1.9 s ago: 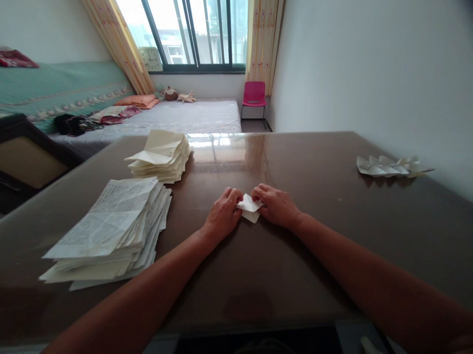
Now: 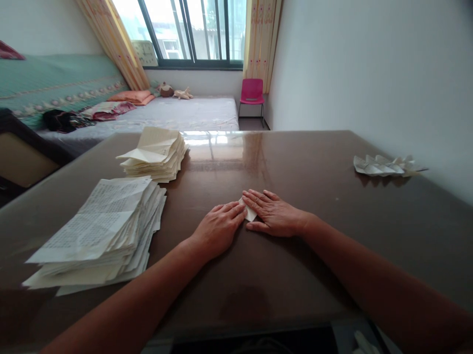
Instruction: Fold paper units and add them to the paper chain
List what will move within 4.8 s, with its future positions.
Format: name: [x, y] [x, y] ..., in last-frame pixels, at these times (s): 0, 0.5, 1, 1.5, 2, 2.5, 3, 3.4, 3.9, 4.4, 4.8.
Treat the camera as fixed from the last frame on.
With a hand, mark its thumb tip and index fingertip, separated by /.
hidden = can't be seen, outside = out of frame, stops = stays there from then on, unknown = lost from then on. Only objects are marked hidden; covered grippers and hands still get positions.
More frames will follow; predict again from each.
left hand: [239, 223]/[251, 212] [244, 222]/[252, 207] [245, 216]/[249, 209] [242, 210]/[244, 208] [239, 205]/[237, 208] [237, 203]/[232, 208] [242, 209]/[252, 202] [242, 215]/[254, 204] [239, 217]/[250, 204] [234, 217]/[244, 207] [234, 217]/[245, 207]
right hand: [249, 228]/[241, 199] [252, 229]/[245, 198] [261, 215]/[253, 206] [261, 213]/[255, 209] [255, 199]/[254, 202] [252, 198]/[255, 199] [252, 199]/[254, 199] [264, 195]/[256, 194] [266, 211]/[259, 206] [259, 209]/[250, 202] [264, 211]/[258, 206]

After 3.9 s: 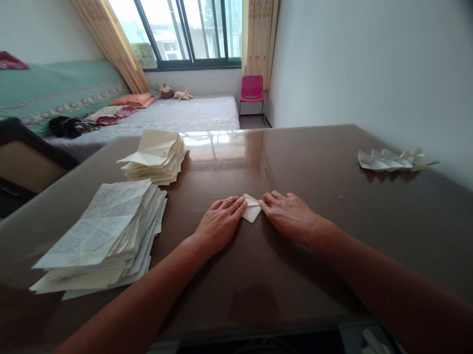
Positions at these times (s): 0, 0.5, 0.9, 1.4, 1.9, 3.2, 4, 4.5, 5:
left hand: [239, 218]/[251, 205] [234, 218]/[245, 208] [235, 218]/[245, 208] [241, 219]/[247, 219] [242, 213]/[247, 209] [235, 208]/[242, 204] [246, 214]/[247, 213] [241, 206]/[243, 200] [242, 208]/[248, 198]
right hand: [267, 212]/[260, 206] [259, 210]/[251, 203] [265, 212]/[258, 206] [254, 207]/[260, 203] [256, 205]/[255, 206] [252, 208]/[247, 203] [261, 210]/[261, 213] [259, 202]/[259, 201] [260, 203]/[260, 203]

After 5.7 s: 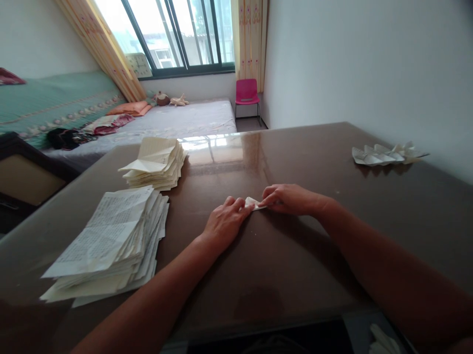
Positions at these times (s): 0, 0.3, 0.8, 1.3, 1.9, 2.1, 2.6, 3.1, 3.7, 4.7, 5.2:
small cream folded paper unit: [253, 204] [253, 203] [252, 204] [248, 204] [247, 201] [246, 198] [243, 201] [244, 204] [247, 205] [248, 203] [245, 201]
left hand: [246, 216]/[257, 206] [243, 220]/[253, 206] [241, 220]/[250, 208] [242, 218]/[250, 209] [239, 208]/[243, 198] [245, 208]/[240, 193] [244, 208]/[243, 188] [240, 211]/[244, 187] [244, 212]/[247, 188] [255, 220]/[250, 189] [251, 210]/[251, 205]
right hand: [269, 209]/[259, 209] [272, 210]/[265, 212] [266, 212]/[260, 211] [256, 213]/[255, 212] [256, 204]/[256, 206] [256, 203]/[256, 203] [250, 210]/[251, 209] [252, 208]/[252, 205] [250, 206]/[244, 199] [256, 206]/[253, 201] [254, 207]/[248, 192]

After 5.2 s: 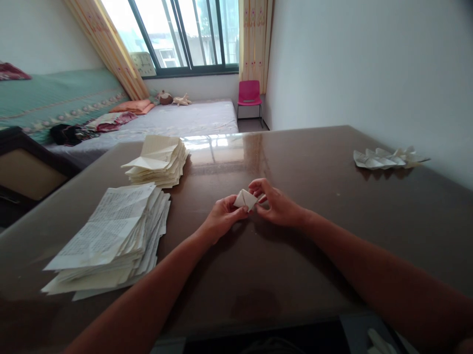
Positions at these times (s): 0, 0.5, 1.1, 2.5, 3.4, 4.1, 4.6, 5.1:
small cream folded paper unit: [246, 201] [247, 199] [254, 210] [253, 208] stops
left hand: [253, 209]/[252, 205] [250, 207]/[249, 202] [250, 215]/[260, 212] [242, 225]/[258, 217] [249, 227]/[257, 218] [249, 225]/[257, 219] [250, 216]/[252, 221] [243, 206]/[247, 202]
right hand: [255, 207]/[250, 191] [249, 202]/[250, 205] [254, 203]/[254, 203] [270, 227]/[254, 214] [265, 219]/[247, 211] [259, 216]/[251, 215] [255, 205]/[253, 198] [255, 201]/[254, 196]

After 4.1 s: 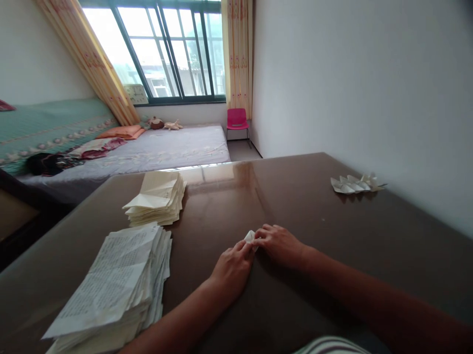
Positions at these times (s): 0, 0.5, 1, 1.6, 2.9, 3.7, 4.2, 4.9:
small cream folded paper unit: [251, 238] [253, 239] [253, 237] [251, 238] [251, 228] [256, 226] [257, 231] [256, 233]
left hand: [252, 257]/[258, 250] [252, 249]/[254, 253] [245, 240]/[249, 235] [246, 239]/[251, 236] [239, 230]/[241, 231] [239, 231]/[240, 233] [243, 233]/[244, 235] [245, 238]/[247, 233]
right hand: [260, 248]/[252, 247] [255, 237]/[253, 229] [256, 234]/[254, 229] [254, 237]/[253, 237] [263, 225]/[261, 225] [271, 225]/[271, 224] [264, 240]/[259, 229] [257, 230]/[261, 232]

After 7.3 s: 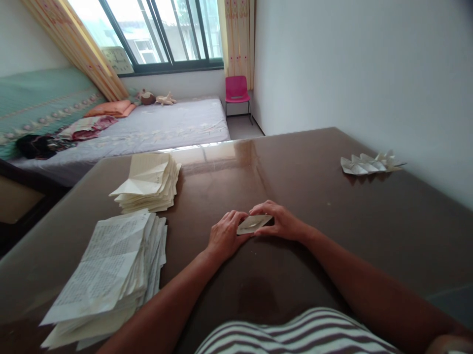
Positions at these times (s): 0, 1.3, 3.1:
small cream folded paper unit: [253, 224] [334, 169] [335, 205]
left hand: [253, 231]/[247, 221] [245, 220]/[243, 210] [233, 254]/[235, 255]
right hand: [256, 230]/[253, 217] [340, 171]/[337, 173] [243, 247]/[240, 227]

